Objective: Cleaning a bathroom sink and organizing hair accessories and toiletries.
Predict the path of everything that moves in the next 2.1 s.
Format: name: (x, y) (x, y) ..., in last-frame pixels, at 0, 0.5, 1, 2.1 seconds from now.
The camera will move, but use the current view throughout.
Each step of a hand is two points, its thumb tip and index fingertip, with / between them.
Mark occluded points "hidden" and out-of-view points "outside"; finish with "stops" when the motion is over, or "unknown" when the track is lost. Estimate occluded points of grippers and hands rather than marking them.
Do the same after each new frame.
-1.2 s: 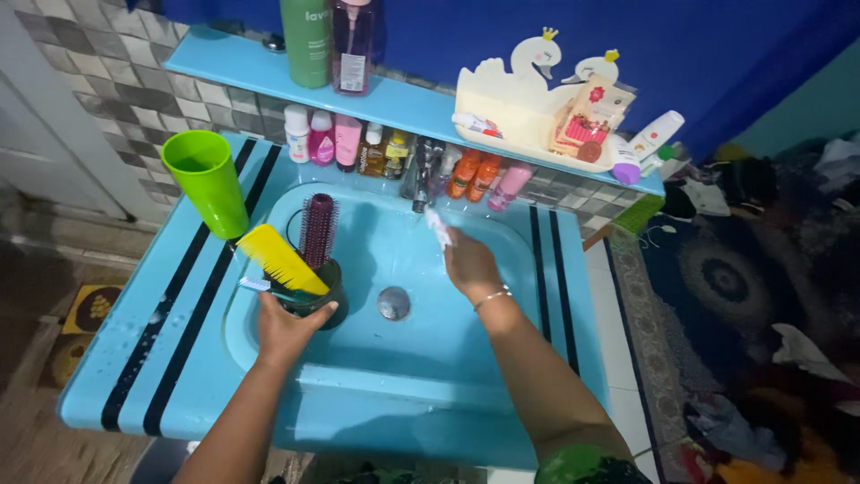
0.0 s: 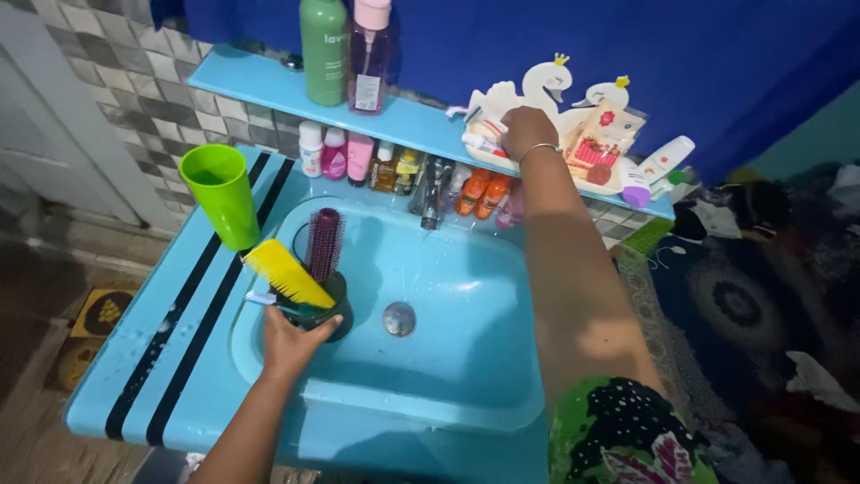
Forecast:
dark cup with yellow comb and brushes: (317, 302) (315, 304) (316, 304) (355, 304)
pair of red and green toothbrushes: (484, 120) (547, 121) (515, 135) (532, 138)
left hand: (338, 319)/(286, 290) (339, 320)/(291, 294) (335, 317)/(285, 299) (372, 326)/(321, 285)
right hand: (502, 136)/(503, 124) (570, 124)/(566, 122) (515, 149)/(526, 128) (392, 294)/(406, 265)

